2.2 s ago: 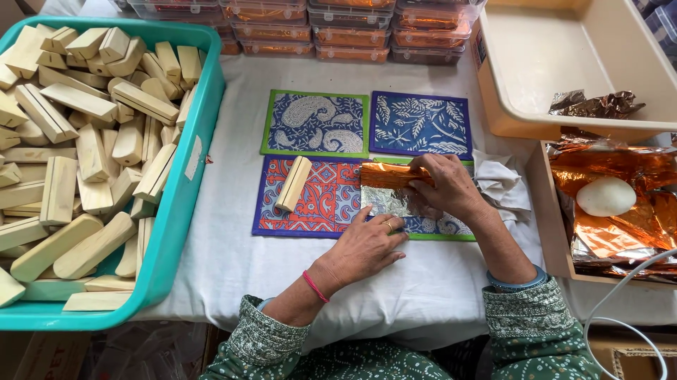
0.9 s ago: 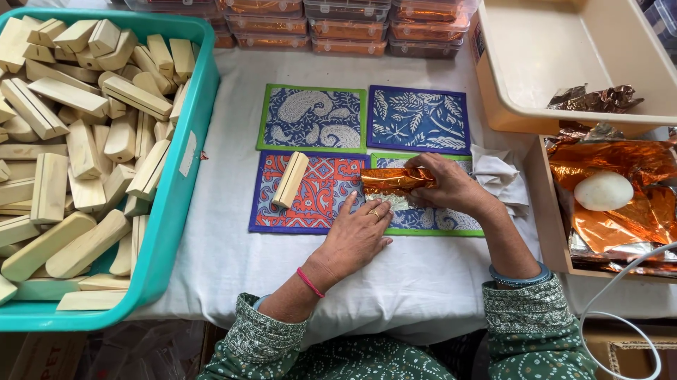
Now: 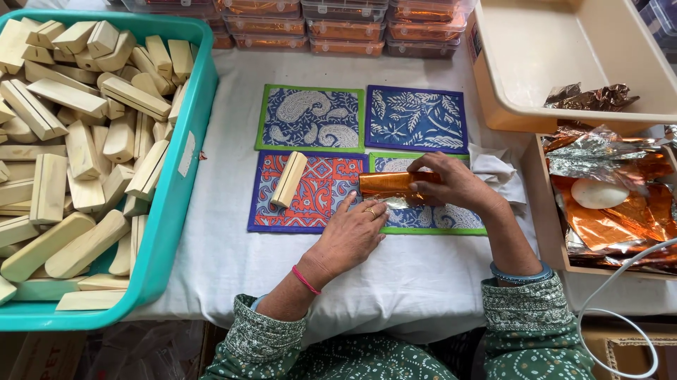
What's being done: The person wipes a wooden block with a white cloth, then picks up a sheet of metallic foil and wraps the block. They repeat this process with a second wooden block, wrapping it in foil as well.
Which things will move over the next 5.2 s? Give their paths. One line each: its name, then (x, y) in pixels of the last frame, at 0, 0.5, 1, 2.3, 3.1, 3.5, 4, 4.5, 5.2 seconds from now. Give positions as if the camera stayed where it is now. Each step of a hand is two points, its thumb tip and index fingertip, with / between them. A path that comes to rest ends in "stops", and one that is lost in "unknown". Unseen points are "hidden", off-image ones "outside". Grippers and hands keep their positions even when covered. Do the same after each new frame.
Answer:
copper foil-wrapped block: (399, 185) (395, 195) (399, 214) (271, 162) (285, 166) stops
grooved wooden block: (289, 179) (289, 179) (289, 179) (312, 203) (379, 187) (399, 187) (401, 187) (403, 188) (411, 177)
left hand: (383, 237)/(385, 213) (363, 190)/(360, 185) (355, 186)/(353, 184) (311, 216)/(304, 195) (372, 200)/(366, 180) (453, 275)/(473, 248) (465, 357)/(500, 345) (460, 352)/(509, 347) (425, 205)/(426, 166)
right hand: (412, 188)/(411, 173) (409, 211)/(408, 189) (407, 227)/(399, 200) (282, 174)/(279, 154) (419, 177)/(416, 162) (419, 203)/(416, 176) (418, 200)/(416, 177) (417, 202)/(416, 179) (433, 236)/(430, 213)

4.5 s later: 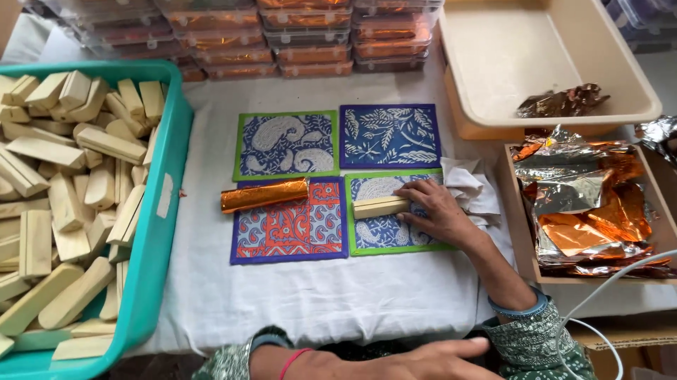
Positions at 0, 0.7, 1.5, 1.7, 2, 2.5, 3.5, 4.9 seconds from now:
grooved wooden block: (382, 207) (383, 200) (386, 201) (385, 200) (386, 200) (384, 199) (380, 206) (426, 176)
copper and silver foil sheet: hidden hidden (564, 206) (570, 193) (580, 187) (480, 127) (394, 157) (378, 219)
left hand: outside (404, 224)/(402, 184) (388, 214)/(389, 189) (387, 213)/(388, 191) (387, 213)/(387, 189) (387, 211)/(385, 189) (355, 166)/(373, 165) (362, 181)/(372, 172)
right hand: (399, 219)/(397, 194) (416, 254)/(411, 230) (582, 179)/(574, 165) (605, 173)/(590, 155) (618, 148)/(615, 138) (549, 107)/(551, 113) (439, 135)/(440, 129) (430, 182)/(435, 164)

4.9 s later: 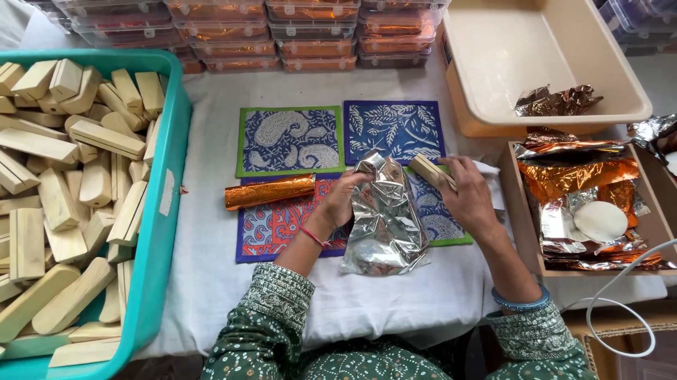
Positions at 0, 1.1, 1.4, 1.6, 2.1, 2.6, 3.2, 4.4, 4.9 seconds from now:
grooved wooden block: (433, 173) (416, 164) (423, 165) (428, 166) (440, 164) (436, 161) (361, 187) (383, 167) (375, 173)
copper and silver foil sheet: (385, 216) (391, 221) (387, 215) (385, 216) (384, 218) (385, 218) (387, 231) (383, 226) (383, 222)
white cloth: (489, 186) (489, 186) (489, 186) (489, 186) (495, 173) (497, 176) (427, 166) (435, 161) (436, 160)
left hand: (369, 178)/(379, 170) (407, 206)/(408, 176) (401, 210)/(391, 175) (400, 211)/(393, 176) (398, 211)/(398, 179) (399, 211)/(399, 180) (395, 210)/(395, 195) (396, 213)/(390, 186) (358, 186)/(352, 178)
right hand: (437, 180)/(443, 162) (404, 169)/(409, 142) (407, 168)/(415, 142) (431, 157)/(435, 138) (439, 172)/(449, 164) (438, 174)/(449, 161) (367, 198)/(364, 176) (383, 178)/(385, 163) (383, 187)/(380, 168)

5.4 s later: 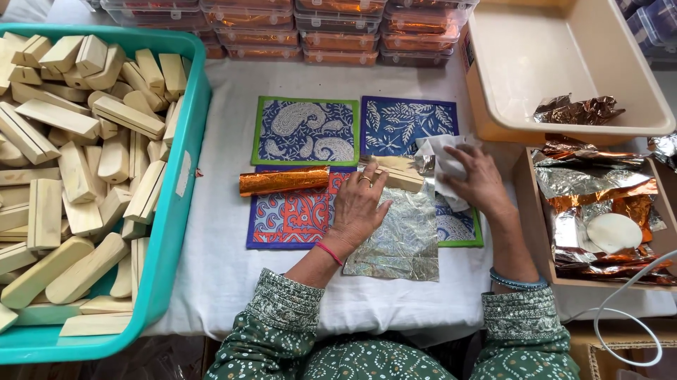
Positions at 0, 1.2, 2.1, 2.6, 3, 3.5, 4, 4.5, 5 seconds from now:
white cloth: (449, 164) (510, 196) stops
left hand: (390, 205)/(384, 172) (389, 200)/(381, 165) (380, 178)/(380, 163) (391, 188)/(392, 141) (379, 182)/(385, 171) (371, 185)/(375, 185) (377, 193)/(371, 194) (382, 184)/(381, 169) (385, 178)/(386, 160)
right hand: (444, 178)/(448, 147) (413, 165)/(414, 148) (415, 159)/(414, 154) (411, 177)/(410, 170) (411, 193)/(409, 186) (428, 172)/(430, 166) (413, 189)/(416, 174) (414, 189)/(419, 173) (421, 184)/(428, 160)

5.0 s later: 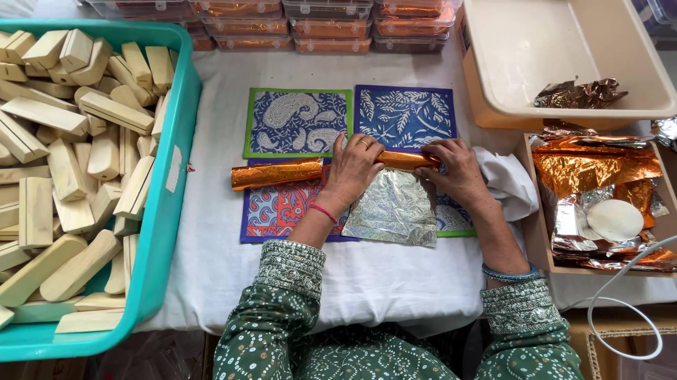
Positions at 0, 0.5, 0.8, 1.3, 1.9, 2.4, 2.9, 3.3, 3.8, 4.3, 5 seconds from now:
grooved wooden block: (400, 160) (399, 160) (398, 161) (400, 163) (400, 162) (399, 163) (399, 165) (396, 172) (396, 175) (394, 160) (393, 163)
left hand: (382, 168)/(382, 149) (383, 169)/(382, 149) (387, 164)/(379, 145) (380, 171)/(379, 150) (379, 174)/(374, 133) (376, 176)/(368, 133) (396, 234)/(391, 209) (393, 236)/(387, 217) (390, 235)/(389, 215) stops
right hand: (418, 173)/(425, 149) (415, 169)/(418, 151) (414, 170)/(417, 152) (413, 176)/(418, 154) (413, 169)/(412, 151) (413, 175)/(410, 154) (414, 176)/(413, 158) (412, 181)/(413, 165) (410, 184)/(409, 168) (408, 169)/(413, 156) (406, 171)/(409, 162)

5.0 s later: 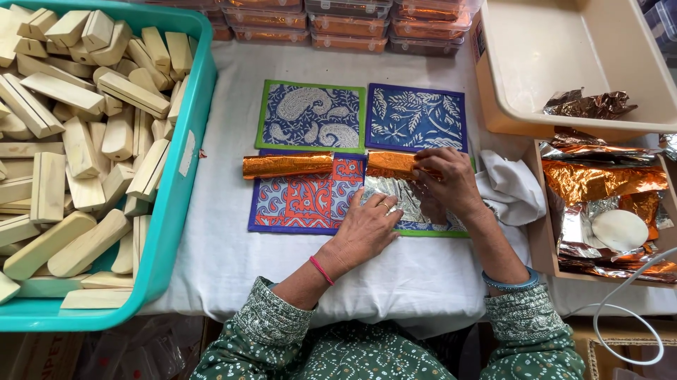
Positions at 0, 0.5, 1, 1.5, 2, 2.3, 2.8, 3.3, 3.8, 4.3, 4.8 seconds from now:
copper and silver foil sheet: (403, 190) (402, 190) (397, 186) (398, 188) (396, 191) (395, 189) (396, 176) (396, 177) (392, 173) (395, 173) (401, 175)
left hand: (397, 237)/(398, 213) (397, 236)/(398, 212) (397, 237)/(398, 213) (397, 237)/(399, 212) (395, 238)/(399, 212) (395, 238)/(398, 212) (390, 217)/(390, 197) (388, 206)/(387, 183) (397, 217)/(394, 185) (392, 219)/(390, 191) (374, 185)/(373, 174)
right hand: (416, 173)/(419, 164) (413, 178)/(415, 155) (406, 176)/(410, 159) (418, 180)/(414, 167) (419, 182)/(415, 165) (413, 186)/(412, 167) (415, 177)/(419, 159) (413, 177)/(418, 155) (410, 173)/(416, 155) (415, 174)/(416, 158) (413, 187)/(411, 165)

